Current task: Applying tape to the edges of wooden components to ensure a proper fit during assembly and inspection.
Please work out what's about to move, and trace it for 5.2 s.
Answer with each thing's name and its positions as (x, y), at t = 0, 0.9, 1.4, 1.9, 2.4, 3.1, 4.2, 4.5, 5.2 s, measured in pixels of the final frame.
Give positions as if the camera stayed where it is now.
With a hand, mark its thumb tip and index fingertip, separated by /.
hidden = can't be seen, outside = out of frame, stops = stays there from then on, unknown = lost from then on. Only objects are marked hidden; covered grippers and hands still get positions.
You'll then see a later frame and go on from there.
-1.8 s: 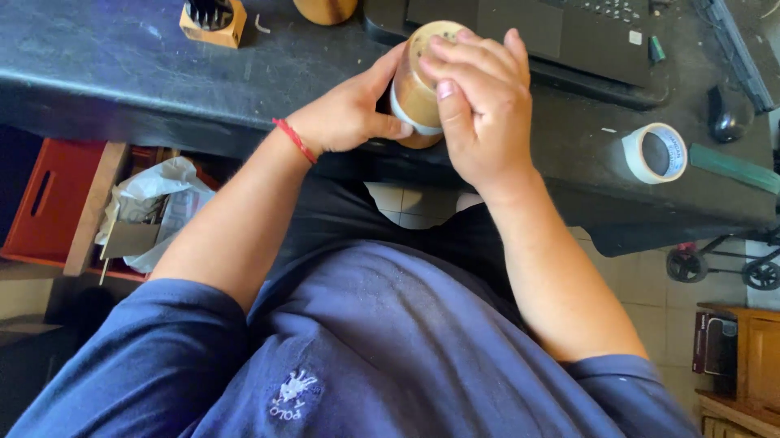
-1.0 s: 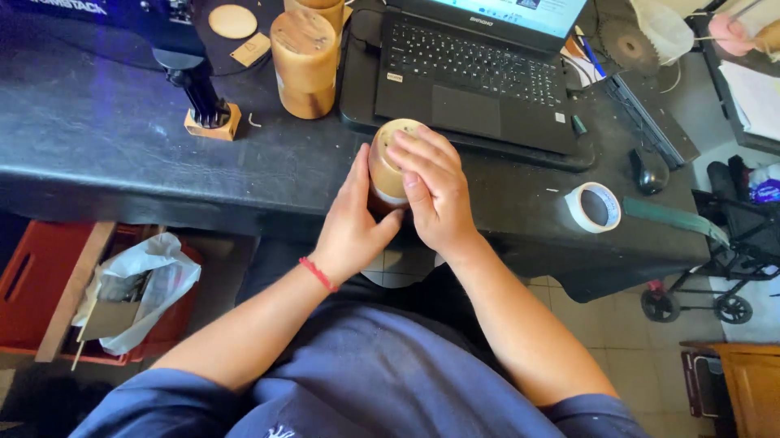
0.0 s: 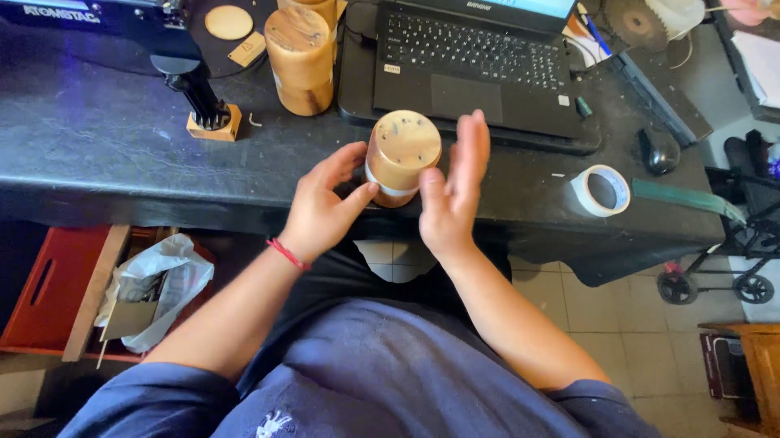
two-tone wooden cylinder with taped seam and dark-spotted top: (401, 158) (399, 154) (444, 164) (440, 241) (426, 246) (442, 256) (404, 313) (401, 318) (406, 342)
left hand: (376, 188)/(362, 143) (405, 195)/(371, 139) (416, 206)/(399, 164) (413, 324)/(408, 183) (420, 305)/(400, 196) (418, 300)/(406, 201) (375, 349)/(403, 224) (373, 357)/(410, 236) (378, 384)/(437, 294)
right hand: (430, 171)/(473, 122) (407, 209)/(426, 156) (404, 211)/(454, 155) (484, 239)/(433, 197) (471, 225)/(409, 214) (469, 253)/(395, 220) (436, 288)/(361, 264) (431, 299)/(358, 275) (449, 350)/(374, 316)

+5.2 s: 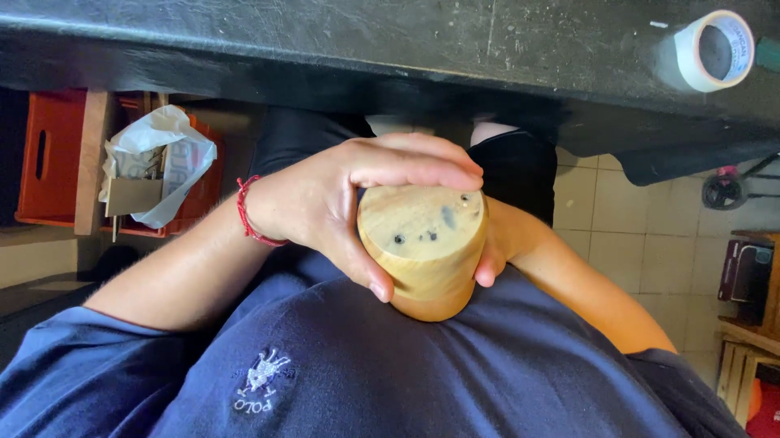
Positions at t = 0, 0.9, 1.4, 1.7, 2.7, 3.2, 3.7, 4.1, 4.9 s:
left hand: (385, 301)/(474, 190) (391, 298)/(465, 212) (413, 398)/(520, 269) (382, 276)/(443, 132) (394, 264)/(459, 178) (374, 262)/(419, 146) (387, 263)/(419, 160) (394, 279)/(385, 183) (413, 184)/(398, 194)
right hand: (482, 263)/(385, 212) (480, 272)/(399, 220) (469, 274)/(403, 217) (485, 275)/(390, 207) (459, 299)/(403, 156) (465, 308)/(398, 164) (468, 309)/(401, 173) (467, 315)/(405, 165) (471, 316)/(402, 175)

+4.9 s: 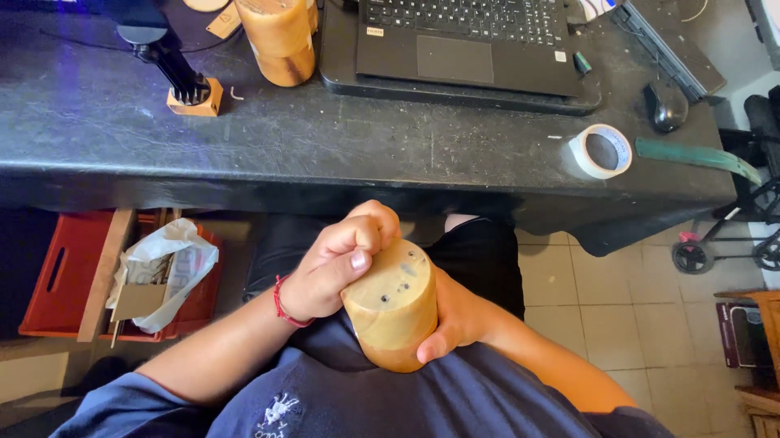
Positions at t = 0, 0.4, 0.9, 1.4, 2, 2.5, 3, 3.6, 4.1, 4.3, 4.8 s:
left hand: (365, 255)/(361, 266) (376, 267)/(357, 263) (380, 266)/(353, 262) (380, 288)/(340, 269) (370, 264)/(359, 268) (371, 259)/(369, 262) (342, 294)/(367, 253) (349, 273)/(363, 250) (347, 276)/(374, 251) (343, 285)/(375, 253) (365, 249)/(367, 258)
right hand: (421, 354)/(368, 255) (419, 348)/(365, 259) (417, 347)/(370, 280) (422, 360)/(361, 263) (423, 355)/(371, 253) (424, 352)/(370, 259) (419, 355)/(366, 277) (421, 352)/(367, 278) (416, 356)/(363, 277) (421, 356)/(367, 280) (415, 352)/(366, 283)

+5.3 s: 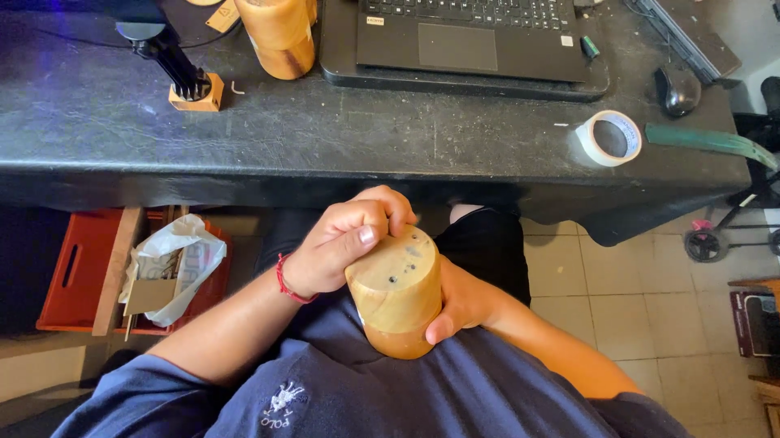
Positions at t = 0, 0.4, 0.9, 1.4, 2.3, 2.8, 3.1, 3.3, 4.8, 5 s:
two-tone wooden cylinder with taped seam and dark-spotted top: (395, 292) (395, 292) (395, 292) (397, 282) (421, 235) (418, 235) (412, 224) (413, 227) (389, 127) (379, 132)
left hand: (376, 230)/(368, 250) (374, 224)/(371, 250) (370, 220)/(374, 251) (367, 201)/(377, 231) (385, 222)/(385, 170) (378, 243)/(400, 201) (377, 250)/(394, 192) (397, 273)/(395, 200) (405, 179)/(361, 103) (382, 175)/(359, 108)
right hand: (424, 337)/(378, 282) (426, 335)/(378, 280) (426, 336)/(376, 281) (426, 328)/(378, 265) (471, 219)/(406, 207) (460, 245)/(422, 205) (455, 234)/(446, 185) (424, 268)/(450, 187) (392, 147)/(406, 93) (385, 148)/(392, 101)

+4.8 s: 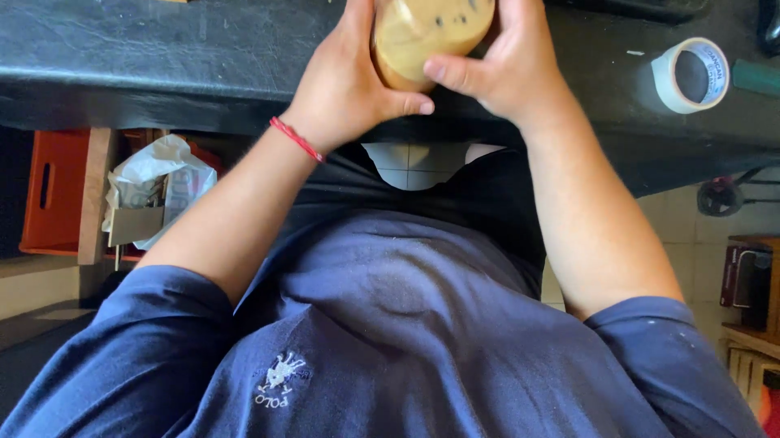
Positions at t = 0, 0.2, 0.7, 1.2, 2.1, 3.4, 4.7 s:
two-tone wooden cylinder with taped seam and dark-spotted top: (424, 34) (409, 41) (414, 37) (417, 38) (389, 42) (375, 35) (373, 40)
left hand: (435, 111)/outside (407, 103)/(382, 1) (396, 79)/(361, 4) (422, 107)/outside (404, 86)/outside (419, 80)/outside (416, 76)/outside
right hand: (427, 66)/outside (415, 66)/outside (439, 65)/outside (456, 97)/(476, 10) (438, 114)/(477, 36) (420, 22)/(378, 6) (410, 24)/(368, 9)

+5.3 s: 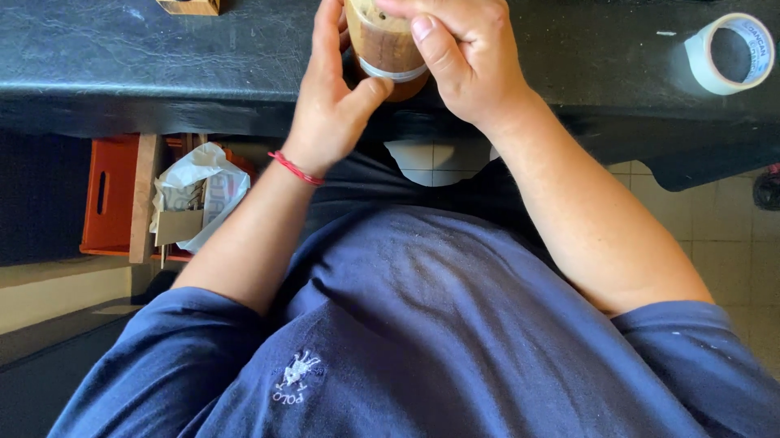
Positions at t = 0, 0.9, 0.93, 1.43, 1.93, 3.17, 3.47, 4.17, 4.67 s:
two-tone wooden cylinder with taped seam and dark-spotted top: (389, 43) (387, 49) (389, 49) (390, 52) (389, 52) (383, 44) (384, 35) (377, 25) (379, 27)
left hand: (386, 82)/outside (394, 84)/(375, 17) (393, 84)/(375, 15) (369, 73)/(381, 25) (373, 82)/(384, 23) (387, 86)/(391, 10) (409, 69)/outside (381, 85)/outside (358, 75)/outside

